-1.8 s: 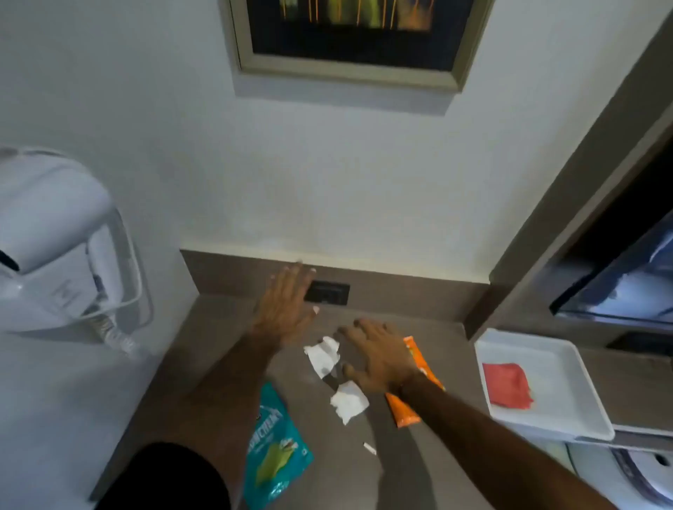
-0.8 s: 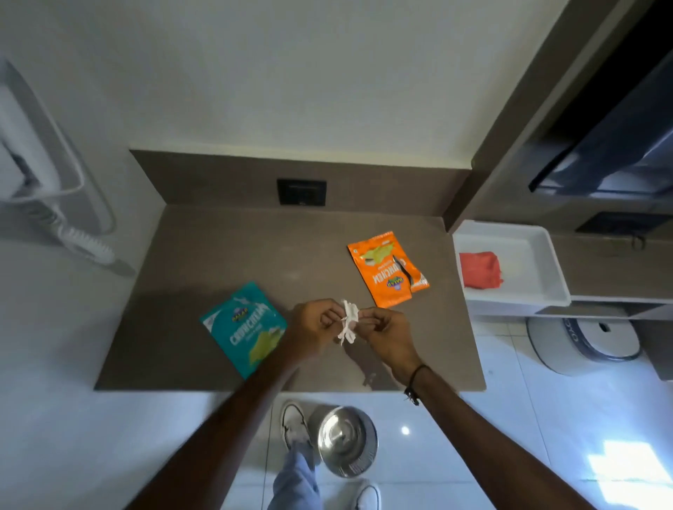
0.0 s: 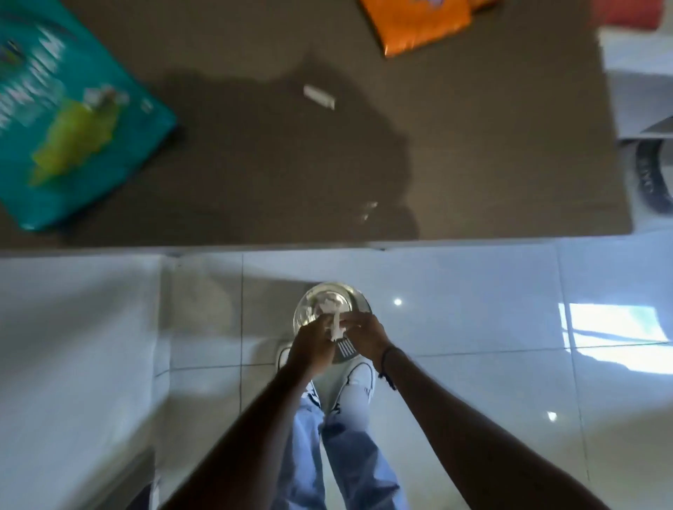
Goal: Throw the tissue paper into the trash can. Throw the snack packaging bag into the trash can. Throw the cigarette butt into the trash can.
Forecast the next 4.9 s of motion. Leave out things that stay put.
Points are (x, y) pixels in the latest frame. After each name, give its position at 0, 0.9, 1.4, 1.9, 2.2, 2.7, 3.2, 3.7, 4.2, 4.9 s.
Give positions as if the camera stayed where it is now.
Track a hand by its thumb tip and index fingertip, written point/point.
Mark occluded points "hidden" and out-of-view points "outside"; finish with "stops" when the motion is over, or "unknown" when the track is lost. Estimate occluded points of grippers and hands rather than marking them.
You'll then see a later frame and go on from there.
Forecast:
teal snack bag: (61, 110) (61, 110) (88, 13) outside outside outside (426, 299) (339, 320) (323, 344) (323, 344)
orange snack bag: (421, 19) (421, 19) (421, 19) (421, 19) outside outside (461, 268) (328, 304) (330, 319) (330, 319)
left hand: (323, 338)/(333, 318) outside/(20, 239) (10, 20)/(7, 21) outside outside outside (366, 310)/(381, 313) (318, 350)/(313, 332) (298, 381)/(301, 362) (280, 121)/(310, 131)
right hand: (353, 334)/(345, 323) (118, 169)/(101, 146) outside outside outside outside (474, 283)/(472, 265) (357, 341)/(354, 325) (362, 362)/(353, 349) (493, 127)/(432, 137)

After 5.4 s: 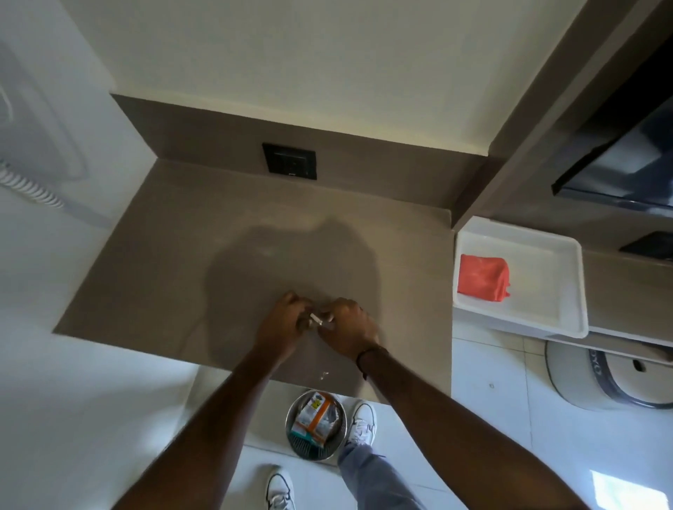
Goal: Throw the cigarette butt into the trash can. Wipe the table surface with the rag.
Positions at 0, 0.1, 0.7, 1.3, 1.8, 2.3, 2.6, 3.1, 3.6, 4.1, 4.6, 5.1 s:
white cigarette butt: (317, 319) (317, 318) (317, 408) hidden hidden hidden hidden hidden hidden hidden hidden hidden
red rag: (484, 278) (484, 278) (484, 278) (484, 278) (484, 278) (491, 277) (501, 282) (409, 342) (419, 318) stops
round metal trash can: (317, 425) (317, 425) (317, 425) (317, 425) (317, 425) (317, 425) (317, 425) (317, 425) (317, 425) (316, 425) (297, 465) (288, 475)
left hand: (306, 324)/(310, 311) (302, 323)/(304, 310) (289, 355)/(289, 322) (296, 345)/(294, 311) (427, 290)/(421, 259) (478, 287)/(486, 254) (503, 276)/(497, 257) (388, 346)/(395, 312) (307, 442)/(315, 433) (294, 427)/(285, 420) (274, 459)/(275, 447) (265, 463)/(258, 449)
right hand: (323, 326)/(321, 316) (320, 321)/(318, 314) (312, 418)/(315, 409) (370, 432)/(371, 422) (487, 314)/(527, 295) (490, 281)/(499, 282) (515, 274)/(511, 278) (428, 350)/(445, 350) (346, 451)/(360, 446) (330, 443)/(337, 443) (327, 478)/(329, 477) (358, 438)/(365, 421)

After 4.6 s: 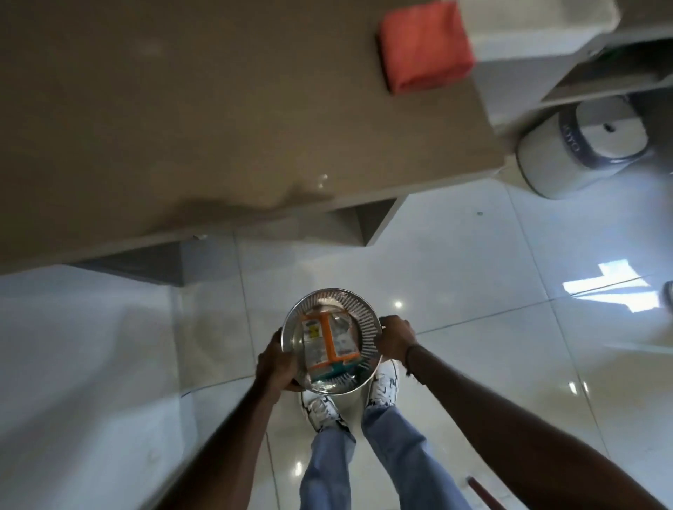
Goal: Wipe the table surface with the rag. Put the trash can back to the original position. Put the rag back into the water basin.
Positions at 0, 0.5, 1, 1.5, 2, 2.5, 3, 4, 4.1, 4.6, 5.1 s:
red rag: (425, 46) (425, 46) (408, 46) (292, 247) (317, 180) (381, 141) (394, 135) (394, 135) (394, 135) (394, 135) (388, 125)
round metal trash can: (331, 341) (329, 333) (322, 300) (293, 294) (298, 292) (301, 298) (321, 294) (319, 310) stops
left hand: (303, 344)/(298, 336) (294, 329)/(278, 326) (280, 308)/(273, 307) (261, 289)/(253, 292) (253, 294)/(245, 296) (257, 303)/(245, 300) (284, 305)/(277, 293) (304, 333)/(293, 321) (299, 334)/(292, 318) (292, 267)/(308, 254) (388, 93)/(367, 99)
right hand: (370, 337)/(371, 337) (411, 218)/(408, 201) (414, 92)/(399, 31) (303, 236)/(278, 202) (323, 199)/(318, 166) (399, 113)/(414, 98) (368, 259)/(377, 258) (343, 314)/(344, 303) (342, 313)/(341, 303) (398, 251)/(380, 249) (415, 105)/(424, 83)

